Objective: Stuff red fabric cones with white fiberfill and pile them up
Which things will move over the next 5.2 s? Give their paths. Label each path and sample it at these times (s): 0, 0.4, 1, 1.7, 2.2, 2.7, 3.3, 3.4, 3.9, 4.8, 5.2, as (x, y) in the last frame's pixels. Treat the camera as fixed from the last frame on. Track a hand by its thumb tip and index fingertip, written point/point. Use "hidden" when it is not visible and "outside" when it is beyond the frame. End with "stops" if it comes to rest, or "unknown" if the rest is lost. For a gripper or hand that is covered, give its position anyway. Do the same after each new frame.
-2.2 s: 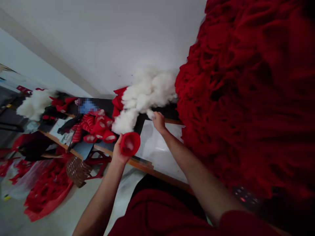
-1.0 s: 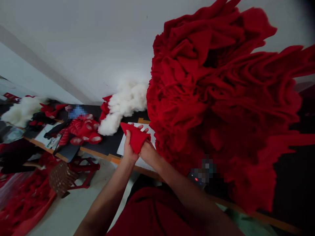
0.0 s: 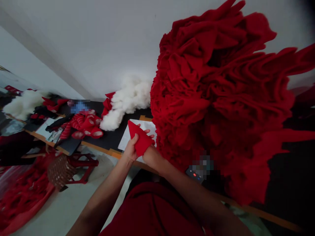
red fabric cone: (140, 138) (139, 139) (136, 138) (140, 134) (142, 138) (143, 139) (142, 138) (141, 139) (143, 141) (131, 142) (133, 143)
left hand: (137, 133)/(140, 125) (137, 133)/(138, 129) (130, 130)/(137, 130) (140, 138)/(134, 132) (141, 141)/(140, 135) (139, 139)/(139, 136) (146, 148)/(139, 130) (146, 147)/(139, 130) (146, 153)/(141, 133) (132, 140)/(129, 134) (133, 139)/(134, 137)

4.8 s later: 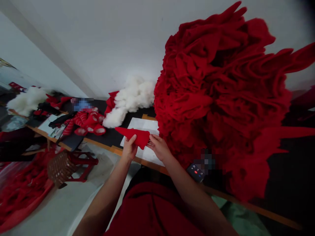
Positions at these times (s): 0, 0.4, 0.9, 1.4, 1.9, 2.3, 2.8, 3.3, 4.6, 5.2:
red fabric cone: (135, 136) (137, 137) (138, 139) (145, 134) (148, 137) (148, 139) (147, 139) (147, 137) (144, 137) (139, 137)
left hand: (136, 134)/(133, 129) (138, 133)/(138, 131) (132, 132)/(136, 131) (145, 141)/(138, 133) (138, 144)/(143, 138) (142, 143)/(143, 138) (143, 143)/(143, 138) (141, 140)/(140, 137) (141, 131)/(143, 131) (132, 131)/(137, 130)
right hand: (149, 135)/(147, 136) (142, 143)/(145, 137) (150, 142)/(150, 133) (152, 140)/(150, 136) (155, 143)/(149, 136) (155, 144)/(150, 137) (151, 142)/(149, 134) (155, 141)/(153, 135) (149, 145)/(144, 139) (154, 142)/(149, 140)

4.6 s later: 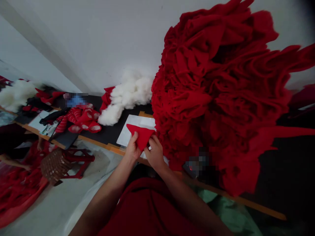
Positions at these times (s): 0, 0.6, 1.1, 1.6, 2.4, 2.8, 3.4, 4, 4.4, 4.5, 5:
red fabric cone: (141, 136) (136, 136) (115, 140) (108, 135) (138, 131) (139, 134) (134, 117) (141, 128) (139, 127) (140, 126) (142, 129)
white fiberfill tuft: hidden hidden hidden (144, 95) (150, 120) (150, 124) (150, 130) (143, 129) hidden hidden hidden
left hand: (138, 130)/(140, 129) (129, 129)/(134, 128) (109, 131)/(114, 129) (103, 124)/(107, 121) (137, 126)/(141, 126) (140, 132)/(144, 129) (131, 108)/(136, 109) (136, 122)/(141, 121) (136, 130)/(133, 124) (133, 130)/(132, 125) (136, 133)/(136, 127)
right hand: (146, 144)/(141, 138) (151, 141)/(146, 139) (138, 118)/(136, 111) (141, 101)/(138, 99) (147, 130)/(144, 128) unknown

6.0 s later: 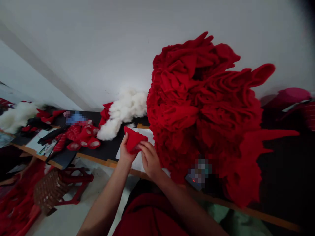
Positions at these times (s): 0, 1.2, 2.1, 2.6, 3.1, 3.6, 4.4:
red fabric cone: (134, 140) (92, 128) (101, 118) stops
red fabric cone: hidden hidden hidden hidden (107, 111) (115, 114) (141, 139)
small white fiberfill scrap: (130, 125) (130, 125) (131, 127) (130, 129) hidden hidden (148, 155)
left hand: (128, 133)/(137, 133) (80, 123)/(88, 127) (131, 129)/(129, 126) (129, 132)/(131, 127) (107, 110)/(107, 109) (112, 113)/(117, 110) (147, 152)/(144, 150)
right hand: (144, 151)/(137, 145) (140, 170)/(137, 171) (142, 169)/(138, 171) (140, 170)/(137, 172) (137, 142)/(135, 139) (139, 132)/(137, 132) (150, 155)/(149, 152)

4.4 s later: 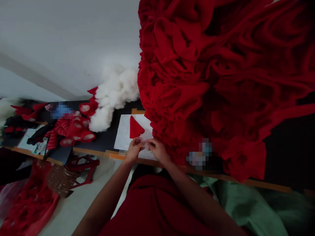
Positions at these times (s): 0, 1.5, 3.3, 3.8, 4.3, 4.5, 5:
red fabric cone: (135, 128) (135, 138) (136, 150) (127, 150) (127, 143) (123, 129) (114, 141)
left hand: (144, 142)/(141, 139) (126, 139)/(127, 136) (128, 142)/(135, 133) (122, 144)/(124, 131) (114, 143)/(116, 130) (124, 156)/(112, 148) (104, 153)/(108, 150)
right hand: (148, 145)/(146, 142) (137, 143)/(132, 142) unknown

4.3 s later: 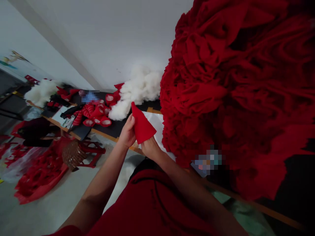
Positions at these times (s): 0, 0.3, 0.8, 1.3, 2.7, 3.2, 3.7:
red fabric cone: (142, 126) (143, 113) (133, 121) (130, 119) (139, 127) (137, 128) (143, 134)
left hand: (136, 119)/(137, 112) (140, 131)/(134, 122) (126, 125)/(128, 125) unknown
right hand: (140, 137)/(136, 127) (140, 130)/(135, 120) (134, 124)/(127, 121) (134, 127)/(126, 121) unknown

